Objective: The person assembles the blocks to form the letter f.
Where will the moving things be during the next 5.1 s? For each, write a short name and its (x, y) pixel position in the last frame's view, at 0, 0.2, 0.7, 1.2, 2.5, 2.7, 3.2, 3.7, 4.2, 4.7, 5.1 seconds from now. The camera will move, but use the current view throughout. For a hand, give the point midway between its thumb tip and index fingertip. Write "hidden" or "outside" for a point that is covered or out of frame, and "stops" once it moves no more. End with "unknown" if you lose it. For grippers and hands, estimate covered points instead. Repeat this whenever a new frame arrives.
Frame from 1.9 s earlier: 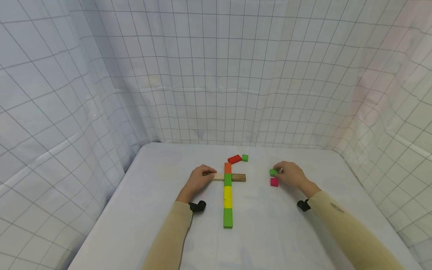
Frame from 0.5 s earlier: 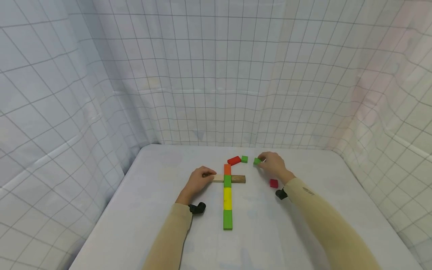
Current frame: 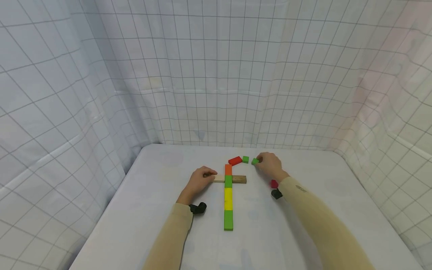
right hand: (249, 162) (249, 162) (247, 163) (246, 163) (249, 161) (251, 160) (258, 165) (265, 174) (268, 181) stops

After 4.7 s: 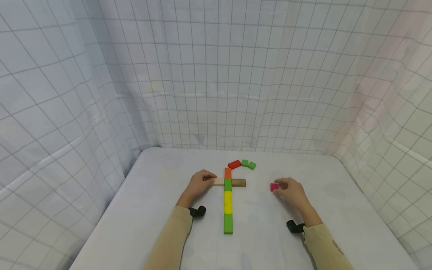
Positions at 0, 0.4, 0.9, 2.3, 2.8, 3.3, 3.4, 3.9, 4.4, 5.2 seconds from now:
small pink cube block: (274, 187) (274, 187) (275, 187) (271, 177) (269, 173) (265, 169) (264, 168) (260, 167) stops
right hand: (267, 186) (268, 187) (268, 188) (265, 177) (263, 173) (259, 169) (257, 169) (254, 169) stops

